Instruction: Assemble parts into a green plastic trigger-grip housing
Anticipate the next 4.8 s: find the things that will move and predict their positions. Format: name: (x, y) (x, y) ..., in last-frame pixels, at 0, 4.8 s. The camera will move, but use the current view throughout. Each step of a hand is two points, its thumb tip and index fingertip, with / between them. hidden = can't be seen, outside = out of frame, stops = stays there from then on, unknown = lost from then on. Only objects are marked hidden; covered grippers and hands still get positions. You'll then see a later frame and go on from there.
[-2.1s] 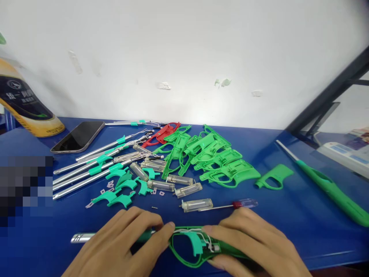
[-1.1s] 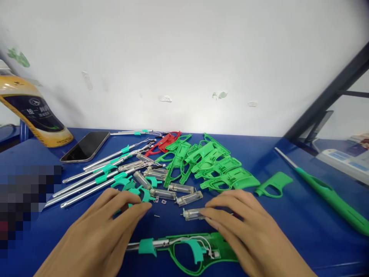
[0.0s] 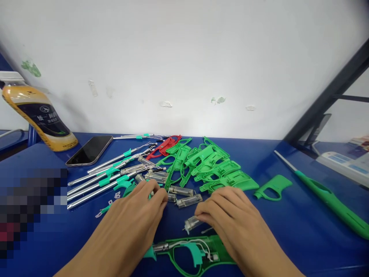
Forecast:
clear plastic fuel tank: (196, 222) (221, 247)
left hand: (156, 197)/(163, 206) (187, 241)/(190, 240)
right hand: (198, 212)/(197, 217) (206, 240)/(201, 225)

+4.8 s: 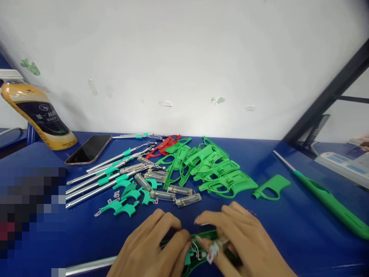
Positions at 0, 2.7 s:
clear plastic fuel tank: (219, 246) (204, 242)
left hand: (186, 240)/(189, 239) (176, 245)/(188, 239)
right hand: (205, 239)/(200, 224) (210, 240)/(203, 244)

